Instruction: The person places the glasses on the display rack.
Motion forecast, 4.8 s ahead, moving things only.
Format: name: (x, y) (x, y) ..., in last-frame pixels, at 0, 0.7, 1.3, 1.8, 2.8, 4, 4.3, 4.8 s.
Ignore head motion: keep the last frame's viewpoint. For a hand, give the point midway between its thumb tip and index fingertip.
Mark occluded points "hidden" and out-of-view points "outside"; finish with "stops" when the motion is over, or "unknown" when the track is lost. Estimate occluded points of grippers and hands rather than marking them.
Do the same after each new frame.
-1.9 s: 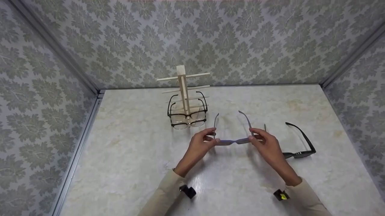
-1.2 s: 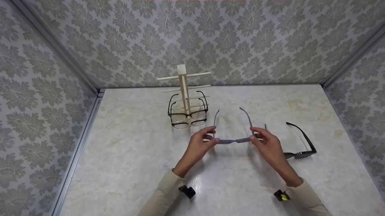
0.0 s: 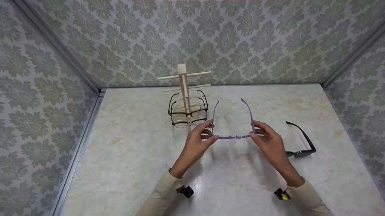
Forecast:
purple-framed sunglasses: (234, 137) (230, 136) (225, 133) (217, 131) (203, 129) (195, 123) (194, 120) (192, 115)
left hand: (213, 127) (209, 126) (202, 124) (194, 123) (179, 122) (172, 115) (171, 112) (169, 108)
right hand: (247, 127) (245, 125) (239, 121) (232, 119) (218, 115) (211, 109) (210, 106) (209, 102)

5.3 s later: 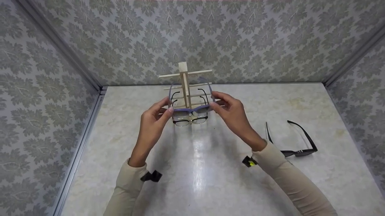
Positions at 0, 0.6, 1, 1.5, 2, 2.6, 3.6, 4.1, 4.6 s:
purple-framed sunglasses: (191, 110) (189, 105) stops
left hand: (168, 101) (166, 95) (166, 93) (165, 92) (165, 93) (164, 93) (164, 116) (173, 129) (184, 136)
right hand: (208, 97) (205, 93) (203, 91) (202, 90) (201, 91) (201, 91) (229, 104) (236, 112) (250, 115)

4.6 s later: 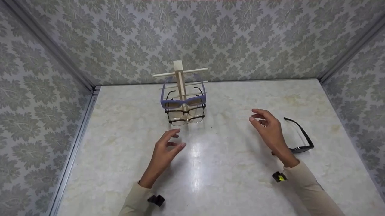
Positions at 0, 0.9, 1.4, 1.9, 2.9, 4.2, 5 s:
black sunglasses: (292, 150) (292, 150) (292, 150) (292, 150) (292, 150) (292, 150) (282, 146)
left hand: (181, 135) (203, 137) (218, 139) (230, 141) (258, 148) (272, 147) (262, 141)
right hand: (247, 113) (272, 120) (283, 123) (297, 127) (304, 136) (303, 139) (294, 138)

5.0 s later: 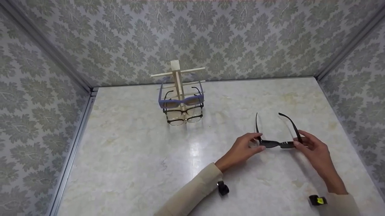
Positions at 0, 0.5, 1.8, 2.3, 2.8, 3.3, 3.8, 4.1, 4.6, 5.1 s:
black sunglasses: (280, 144) (271, 141) (255, 140) (249, 139) (244, 141) (237, 141) (231, 142) (229, 141) stops
left hand: (260, 139) (251, 136) (235, 134) (229, 134) (224, 135) (217, 136) (211, 136) (208, 136) (207, 134) (206, 133)
right hand: (292, 136) (284, 133) (267, 132) (262, 132) (257, 132) (251, 133) (245, 134) stops

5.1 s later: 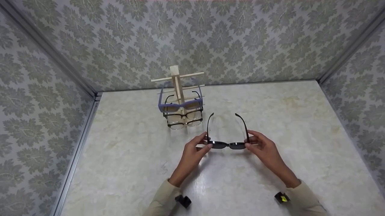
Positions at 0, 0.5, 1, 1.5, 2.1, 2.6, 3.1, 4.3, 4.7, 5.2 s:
black sunglasses: (228, 145) (229, 143) (231, 141) (233, 136) (234, 131) (233, 127) (231, 121) (218, 111) (212, 109) (204, 105)
left hand: (206, 137) (207, 134) (208, 130) (209, 125) (209, 120) (208, 116) (205, 111) (188, 102) (181, 101) (172, 98)
right hand: (243, 137) (244, 135) (247, 133) (251, 129) (252, 124) (252, 119) (252, 113) (239, 101) (234, 98) (226, 93)

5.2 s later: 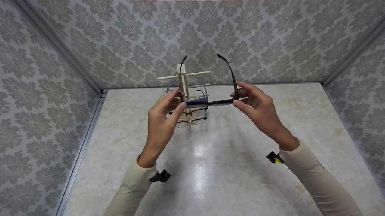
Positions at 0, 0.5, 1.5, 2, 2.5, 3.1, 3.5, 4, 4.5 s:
black sunglasses: (209, 103) (202, 100) (191, 97) (187, 95) (186, 93) stops
left hand: (179, 95) (171, 92) (160, 89) (157, 87) (157, 86) stops
right hand: (231, 92) (224, 89) (213, 84) (209, 83) (206, 81) stops

